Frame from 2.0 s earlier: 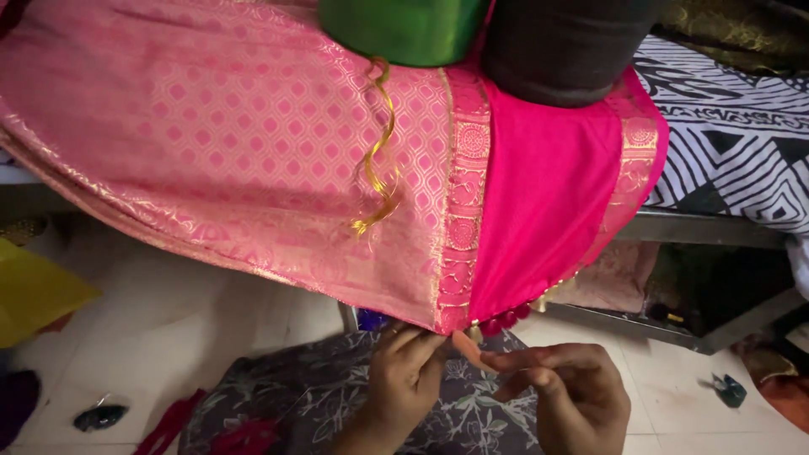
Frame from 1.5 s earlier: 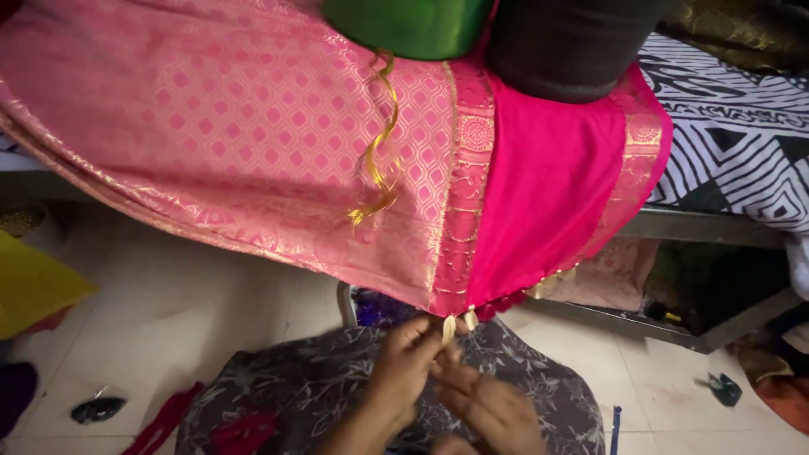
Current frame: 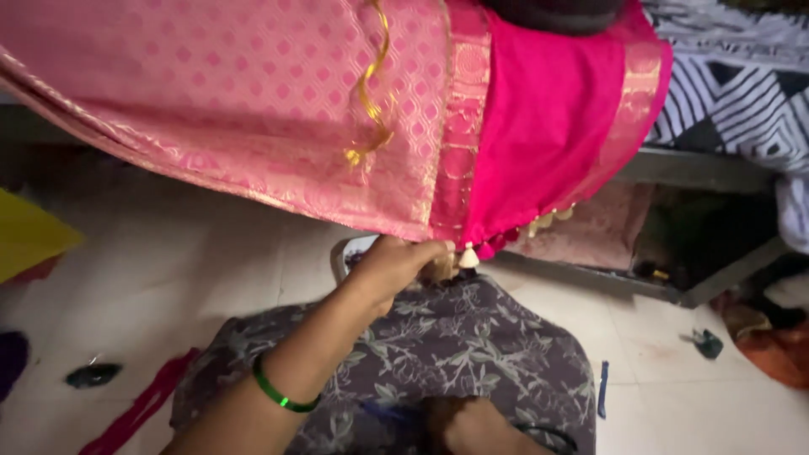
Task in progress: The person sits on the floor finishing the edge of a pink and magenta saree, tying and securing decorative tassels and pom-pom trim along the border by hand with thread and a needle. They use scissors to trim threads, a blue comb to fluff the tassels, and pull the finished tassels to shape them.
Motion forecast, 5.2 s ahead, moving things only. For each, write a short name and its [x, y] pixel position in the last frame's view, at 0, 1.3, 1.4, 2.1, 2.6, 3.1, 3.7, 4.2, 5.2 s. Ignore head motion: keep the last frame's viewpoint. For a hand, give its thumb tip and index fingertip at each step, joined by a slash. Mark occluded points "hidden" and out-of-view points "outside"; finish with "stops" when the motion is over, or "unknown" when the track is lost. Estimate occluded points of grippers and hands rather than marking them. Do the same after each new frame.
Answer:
pink and magenta saree: [360, 101] [359, 103] [356, 102] [356, 105] [346, 109] [343, 105] [356, 106] [351, 104] [348, 112]
blue comb: [404, 416] [515, 303] [525, 268] [533, 270] [528, 268] [518, 272] [521, 296] [513, 308] [441, 397]
gold tassel: [442, 265] [437, 280] [435, 287] [433, 287] [432, 287] [428, 284] [435, 282] [429, 279] [439, 293]
left hand: [446, 249]/[451, 258] [443, 255]/[450, 259] [443, 256]/[448, 272] [441, 256]/[447, 267] [441, 253]/[445, 253] [435, 255]/[438, 264] [445, 259]/[449, 254] [439, 254]/[446, 258] [440, 304]/[448, 308]
right hand: [442, 429]/[440, 416] [492, 324]/[478, 309] [516, 289]/[489, 258] [521, 289]/[496, 259] [512, 291]/[479, 255] [511, 290]/[474, 256] [508, 326]/[473, 295] [498, 335]/[467, 321] [465, 283]/[450, 284]

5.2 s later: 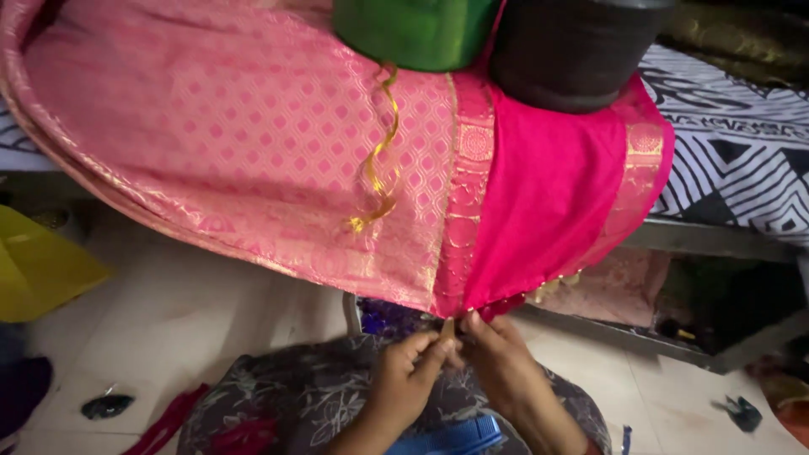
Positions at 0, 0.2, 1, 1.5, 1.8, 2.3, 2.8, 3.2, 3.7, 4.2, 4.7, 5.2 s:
pink and magenta saree: [364, 158] [372, 165] [376, 168] [369, 171] [371, 172] [372, 171] [364, 169] [360, 168] [368, 160] [381, 157] [375, 155] [390, 156]
left hand: [447, 343]/[455, 347] [444, 339]/[435, 316] [444, 328]/[433, 309] [452, 323]/[462, 326] [453, 329]/[456, 328] [452, 327]/[455, 323] [447, 324]/[452, 324] [444, 322]/[445, 319] [431, 312]/[443, 317] [445, 314]/[457, 320] [436, 307]/[448, 314] [452, 316]/[464, 323]
right hand: [473, 322]/[458, 323] [455, 318]/[449, 313] [457, 322]/[449, 322] [477, 342]/[481, 325] [465, 237]/[462, 221] [403, 202]/[405, 190] [392, 209]/[398, 202] [441, 273]/[437, 262] [547, 387]/[535, 389] [482, 379]/[478, 377] [682, 363]/[671, 358] [467, 394]/[460, 338]

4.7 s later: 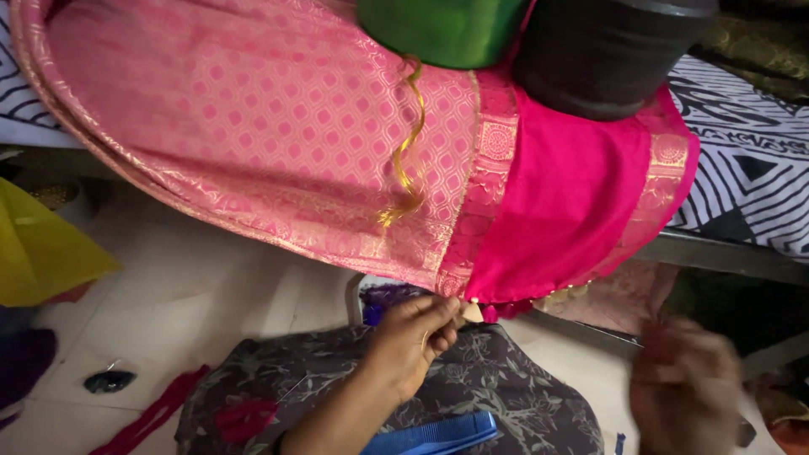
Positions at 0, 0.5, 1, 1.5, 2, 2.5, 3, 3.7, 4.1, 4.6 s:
pink and magenta saree: [394, 145] [409, 147] [407, 147] [391, 158] [371, 162] [377, 157] [375, 157] [379, 153] [385, 157] [377, 150]
left hand: [448, 302]/[460, 309] [464, 311]/[476, 319] [467, 315]/[471, 326] [445, 341]/[448, 335] [412, 344]/[414, 325] [425, 344]/[428, 337] [409, 329]/[407, 329] [430, 341]/[433, 331] [420, 347]/[415, 345] [455, 325]/[449, 319]
right hand: [696, 368]/[684, 363] [478, 390]/[473, 334] [481, 378]/[477, 364] [435, 345]/[417, 329] [425, 308]/[418, 299] [466, 354]/[459, 342] [415, 309]/[407, 293] [485, 380]/[463, 361] [430, 316]/[418, 305] [476, 319]/[470, 320]

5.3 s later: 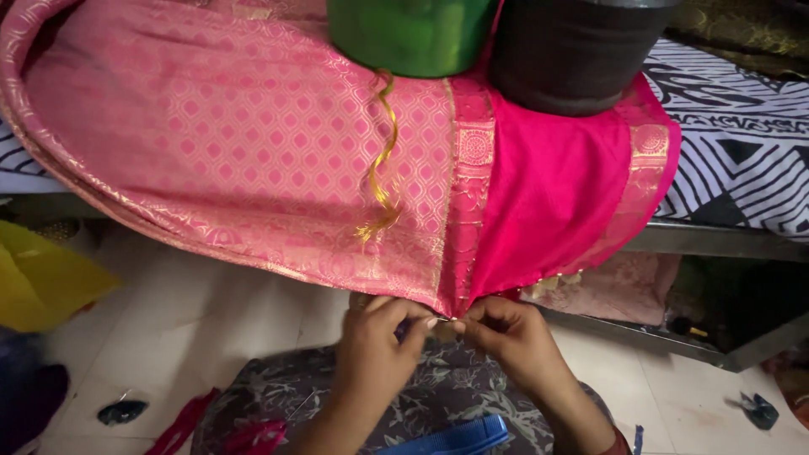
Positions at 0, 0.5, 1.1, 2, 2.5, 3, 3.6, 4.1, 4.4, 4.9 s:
left hand: [428, 318]/[419, 316] [460, 339]/[456, 329] [447, 336]/[447, 338] [466, 363]/[463, 351] [439, 332]/[448, 304] [434, 333]/[425, 328] [427, 319]/[431, 321] [451, 336]/[443, 332] [429, 329]/[430, 329] [441, 341]/[435, 338]
right hand: [462, 327]/[461, 330] [476, 345]/[474, 331] [470, 343]/[455, 329] [476, 316]/[477, 315] [476, 338]/[473, 327] [476, 343]/[471, 328] [477, 332]/[470, 317] [478, 328]/[464, 305] [455, 336]/[447, 314] [460, 340]/[452, 326]

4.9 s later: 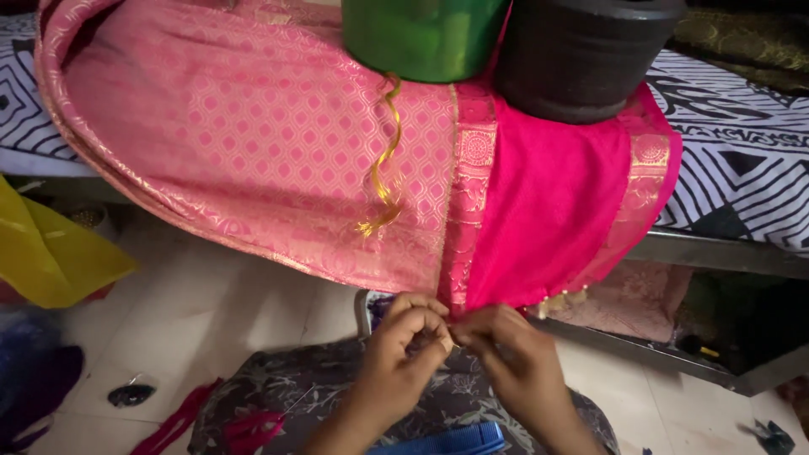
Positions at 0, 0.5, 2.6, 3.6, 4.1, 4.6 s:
black-handled scissors: hidden hidden [529, 380] [536, 336] [519, 331] hidden
gold tassel: hidden [461, 348] [458, 321] [449, 307] [446, 291] [446, 291]
left hand: [447, 343]/[442, 340] [437, 327]/[441, 324] [437, 326]/[440, 327] [447, 317]/[457, 321] [446, 321]/[453, 324] [428, 324]/[435, 321]
right hand: [466, 343]/[459, 329] [502, 339]/[504, 334] outside/[583, 454] [567, 408]/[586, 364] [547, 389]/[563, 355] outside

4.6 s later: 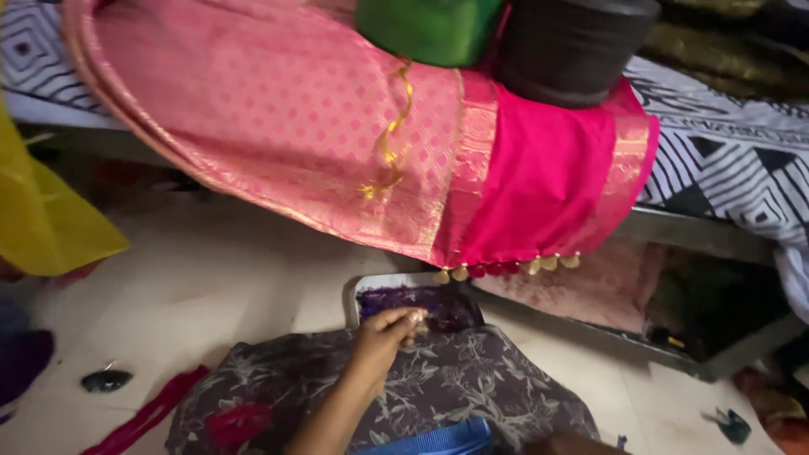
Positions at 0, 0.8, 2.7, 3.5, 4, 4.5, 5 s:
pink and magenta saree: [382, 136] [382, 136] [367, 151] [376, 170] [387, 170] [376, 167] [406, 145]
black cylindrical weight: [571, 42] [571, 42] [571, 42] [455, 19] outside stops
left hand: [416, 317]/[422, 315] [443, 341]/[440, 321] [272, 31]/[261, 14] outside outside outside [309, 53]/[271, 29]
right hand: outside [451, 348]/[454, 341] [693, 257]/[704, 253] outside outside [665, 107]/[680, 114] [678, 95]/[710, 108]

